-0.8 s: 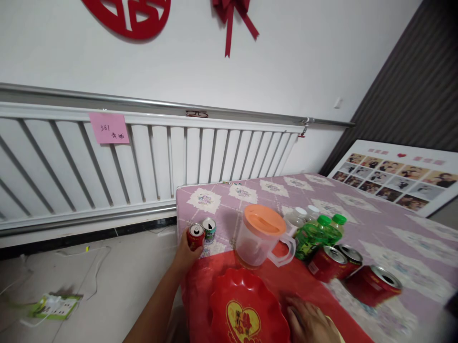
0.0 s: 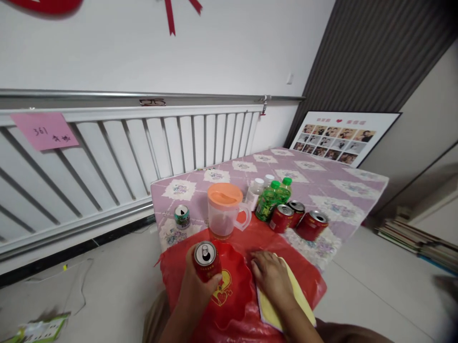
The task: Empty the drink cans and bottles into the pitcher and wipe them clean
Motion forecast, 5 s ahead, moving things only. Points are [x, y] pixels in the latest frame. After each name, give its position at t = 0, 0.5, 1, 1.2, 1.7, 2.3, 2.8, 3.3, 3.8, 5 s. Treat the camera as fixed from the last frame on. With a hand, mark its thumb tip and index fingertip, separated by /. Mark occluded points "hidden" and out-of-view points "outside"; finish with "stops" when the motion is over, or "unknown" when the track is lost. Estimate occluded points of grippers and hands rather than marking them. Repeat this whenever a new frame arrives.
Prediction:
red drink can: [206, 261] [213, 265] [220, 264] [220, 261] stops
clear pitcher with orange lid: [224, 211] [224, 211] [224, 211] [224, 211] [224, 211] [224, 211] [221, 209] [231, 206] [263, 229] [257, 248]
left hand: [215, 272]/[198, 246] [223, 276]/[198, 247] unknown
right hand: [255, 261]/[251, 257] [258, 257]/[257, 243] [217, 280]/[221, 246] [219, 273]/[221, 241] [223, 277]/[215, 244] [253, 222]/[253, 215] [238, 200]/[235, 207] [257, 185]/[259, 200] [283, 188]/[290, 205] [252, 216]/[273, 224]

